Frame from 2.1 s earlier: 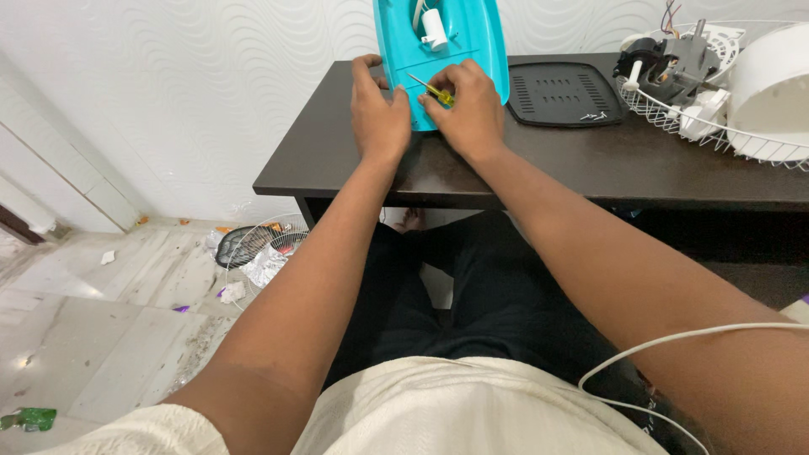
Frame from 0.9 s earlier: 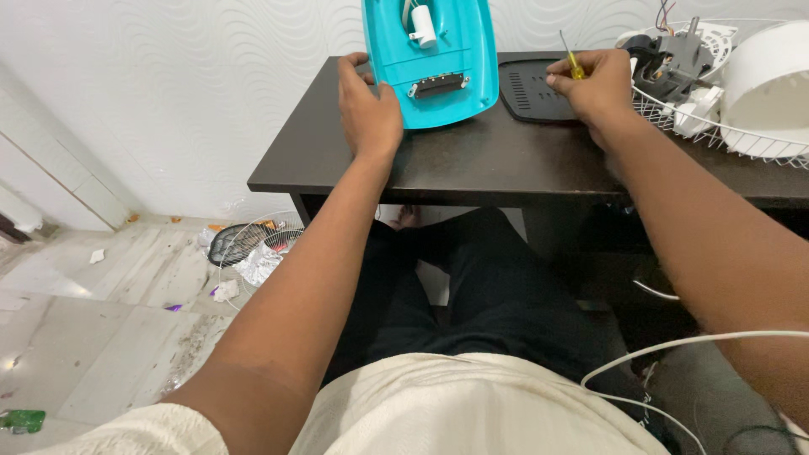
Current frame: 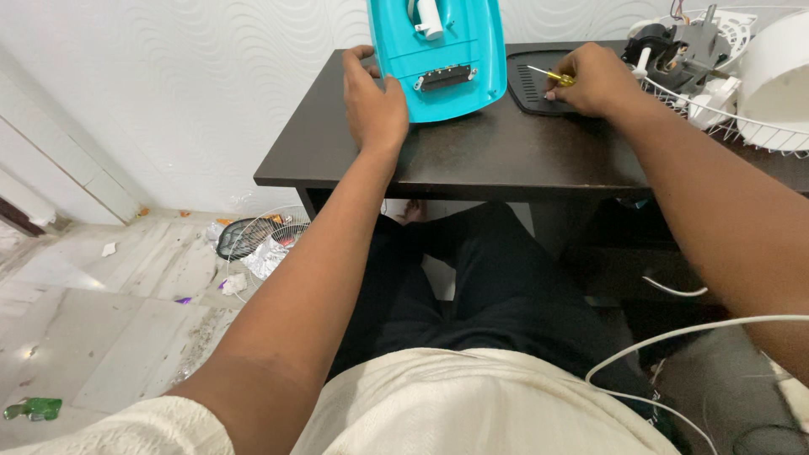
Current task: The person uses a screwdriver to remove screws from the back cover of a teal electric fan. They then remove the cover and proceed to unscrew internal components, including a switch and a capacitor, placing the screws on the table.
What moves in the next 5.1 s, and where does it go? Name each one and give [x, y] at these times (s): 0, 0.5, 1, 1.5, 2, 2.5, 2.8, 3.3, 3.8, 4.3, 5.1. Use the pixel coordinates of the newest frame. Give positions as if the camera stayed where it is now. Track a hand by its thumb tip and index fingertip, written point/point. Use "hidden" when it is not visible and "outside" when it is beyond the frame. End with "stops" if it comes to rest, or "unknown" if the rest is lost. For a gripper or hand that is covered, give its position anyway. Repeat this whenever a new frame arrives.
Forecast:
yellow-handled screwdriver: [555, 77] [517, 55] [505, 86] [504, 84] [500, 86] [502, 80] [493, 71] [488, 70] [483, 69] [478, 68] [476, 67]
left hand: [390, 79]/[368, 52] [431, 85]/[437, 41] [444, 90]/[446, 69] [438, 88]/[445, 66] [426, 88]/[445, 65] stops
right hand: [551, 97]/[554, 82] [520, 64]/[523, 52] [496, 79]/[496, 78] [494, 83]/[495, 76] [490, 88]/[492, 76] [488, 78]/[497, 80] [484, 78]/[489, 70] [488, 79]/[482, 68] [481, 69]/[490, 67] [476, 67]/[490, 61] [477, 67]/[490, 57]

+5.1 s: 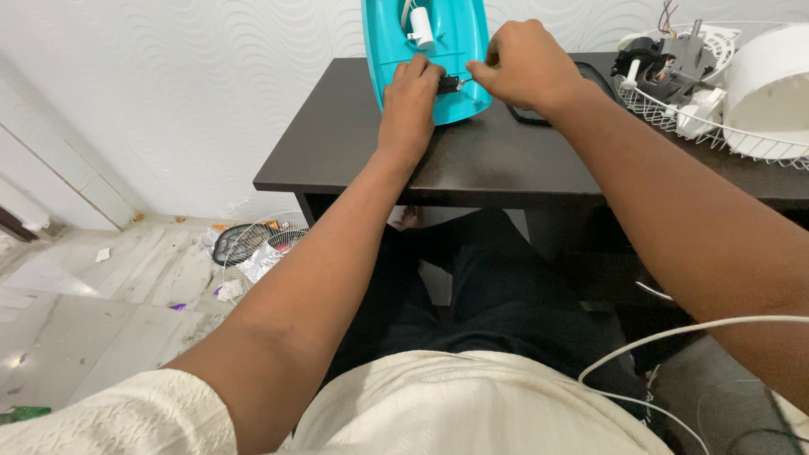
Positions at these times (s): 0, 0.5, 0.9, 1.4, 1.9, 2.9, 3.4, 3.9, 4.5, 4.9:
yellow-handled screwdriver: [478, 76] [485, 75] [486, 74] [494, 75] [491, 78] [476, 76] [475, 76] [480, 80] [485, 77] [495, 70]
left hand: [430, 92]/[443, 73] [430, 91]/[442, 73] [430, 92]/[443, 72] [430, 92]/[443, 72] [431, 95]/[443, 71] [427, 95]/[443, 74] [428, 96]/[443, 72] [454, 93]/[454, 82] [453, 86]/[446, 80] [455, 84]/[445, 73]
right hand: [478, 77]/[491, 67] [483, 72]/[494, 71] [481, 75]/[494, 70] [486, 82]/[490, 72] [481, 76]/[499, 81] [460, 89]/[476, 84] [467, 88]/[478, 81] [463, 90]/[468, 90] [457, 84]/[459, 77] [461, 83]/[460, 86]

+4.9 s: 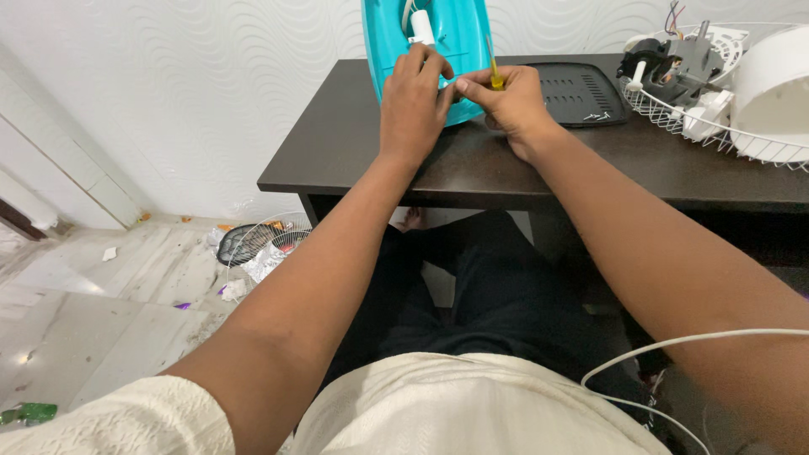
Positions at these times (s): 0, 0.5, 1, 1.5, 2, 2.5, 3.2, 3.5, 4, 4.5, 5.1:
yellow-handled screwdriver: [494, 72] [560, 57] [555, 82] [566, 78] [477, 109] [446, 90] [455, 36] [457, 25] [441, 12] [445, 28] [434, 27]
small silver screw: [456, 82] [537, 69] [546, 96] stops
left hand: [454, 86]/[445, 75] [450, 81]/[449, 71] [458, 79]/[451, 63] [448, 70]/[445, 58] [371, 20]/outside [409, 56]/[405, 38] [407, 60]/[405, 46] stops
right hand: [461, 85]/[460, 87] [534, 70]/[536, 64] [559, 99]/[549, 94] [558, 91]/[557, 81] [461, 118]/[474, 115] [464, 93]/[464, 88] [445, 32]/[456, 33] [443, 29]/[448, 26] [446, 7]/[450, 5] [450, 23]/[449, 22] [437, 22]/[456, 16]

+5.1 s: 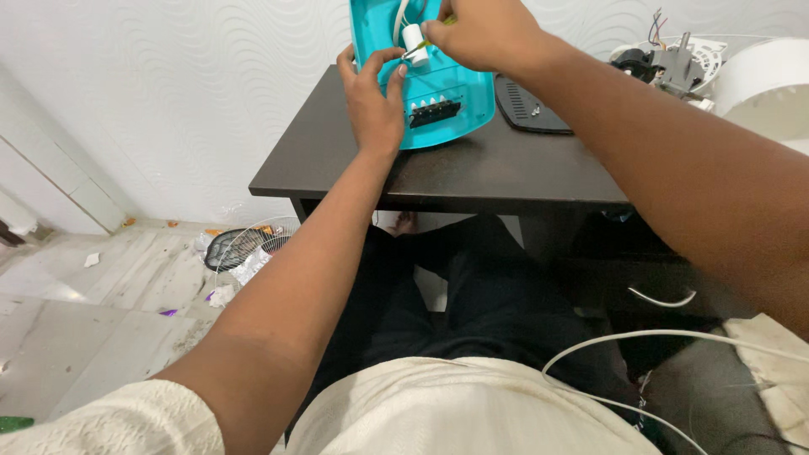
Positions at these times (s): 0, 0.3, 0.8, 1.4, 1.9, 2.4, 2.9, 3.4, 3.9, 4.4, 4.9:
right hand: [431, 33]/[450, 28] [417, 37]/[430, 24] [417, 28]/[432, 19] [417, 24]/[429, 20] [417, 31]/[429, 25] [419, 34]/[431, 24] [416, 36]/[427, 23] [417, 43]/[435, 22] [419, 44]/[427, 25] stops

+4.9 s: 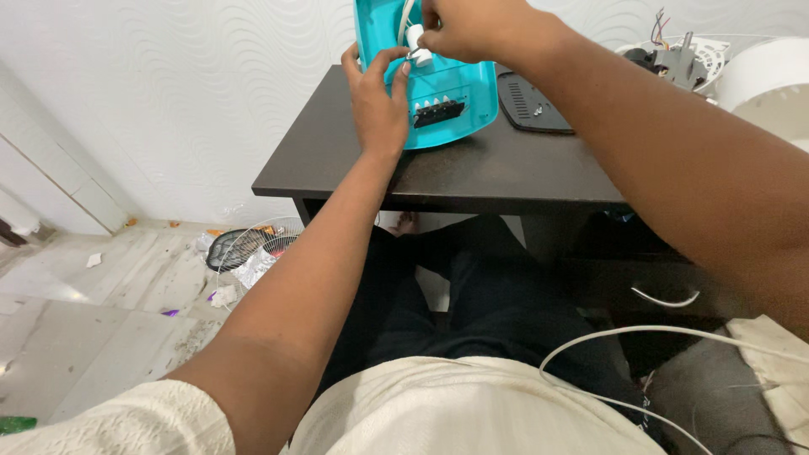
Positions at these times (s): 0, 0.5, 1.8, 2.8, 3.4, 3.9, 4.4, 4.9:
yellow-handled screwdriver: [421, 45] [420, 46] [440, 45] [522, 85] [544, 77] [554, 94] [728, 46] [799, 87]
small silver screw: [408, 56] [410, 55] [411, 52] [485, 95] [512, 88] [546, 115] [554, 118] [554, 118]
left hand: [406, 64]/[406, 52] [409, 69]/[407, 53] [418, 59]/[408, 52] [481, 89]/[478, 84] [494, 100]/[493, 99] [504, 119]/[504, 111] [491, 49]/[502, 41] [434, 26]/[476, 11]
right hand: [424, 40]/[433, 23] [428, 39]/[432, 23] [443, 52]/[438, 37] [483, 98]/[482, 91] [513, 91]/[513, 90] [548, 119]/[553, 110] outside outside/[789, 12]

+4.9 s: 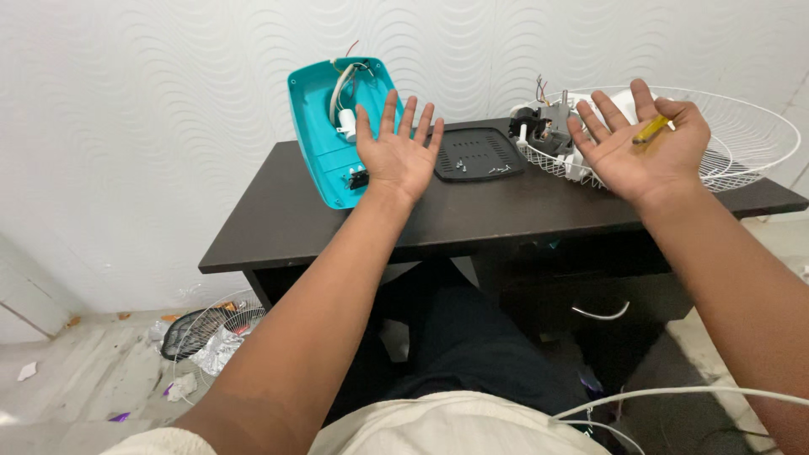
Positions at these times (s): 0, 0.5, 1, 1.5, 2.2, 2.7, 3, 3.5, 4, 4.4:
teal plastic fan base: [346, 131] [346, 131] [365, 131] [365, 144] [379, 149] stops
yellow-handled screwdriver: [652, 129] [518, 132] [433, 142] [376, 165] [391, 180] [388, 187] [391, 196] [404, 190] stops
black push-button switch: [360, 178] [360, 178] [360, 178] [371, 184] [363, 188] [360, 193] [362, 198] [368, 195] [366, 194] [361, 189]
left hand: [359, 106]/[396, 90] [408, 157]/[405, 128] [348, 157]/[303, 122] [339, 167]/[330, 149] [343, 174]/[332, 153] [343, 175]/[326, 152] [344, 174]/[330, 155] [347, 174]/[337, 158] stops
right hand: [656, 104]/[632, 75] [503, 119]/[493, 106] [415, 165]/[417, 154] [383, 188]/[379, 165] [388, 189]/[384, 168] [389, 194]/[383, 170] [393, 200]/[380, 176] [399, 195]/[387, 170] [398, 192]/[392, 173] [391, 191]/[392, 170]

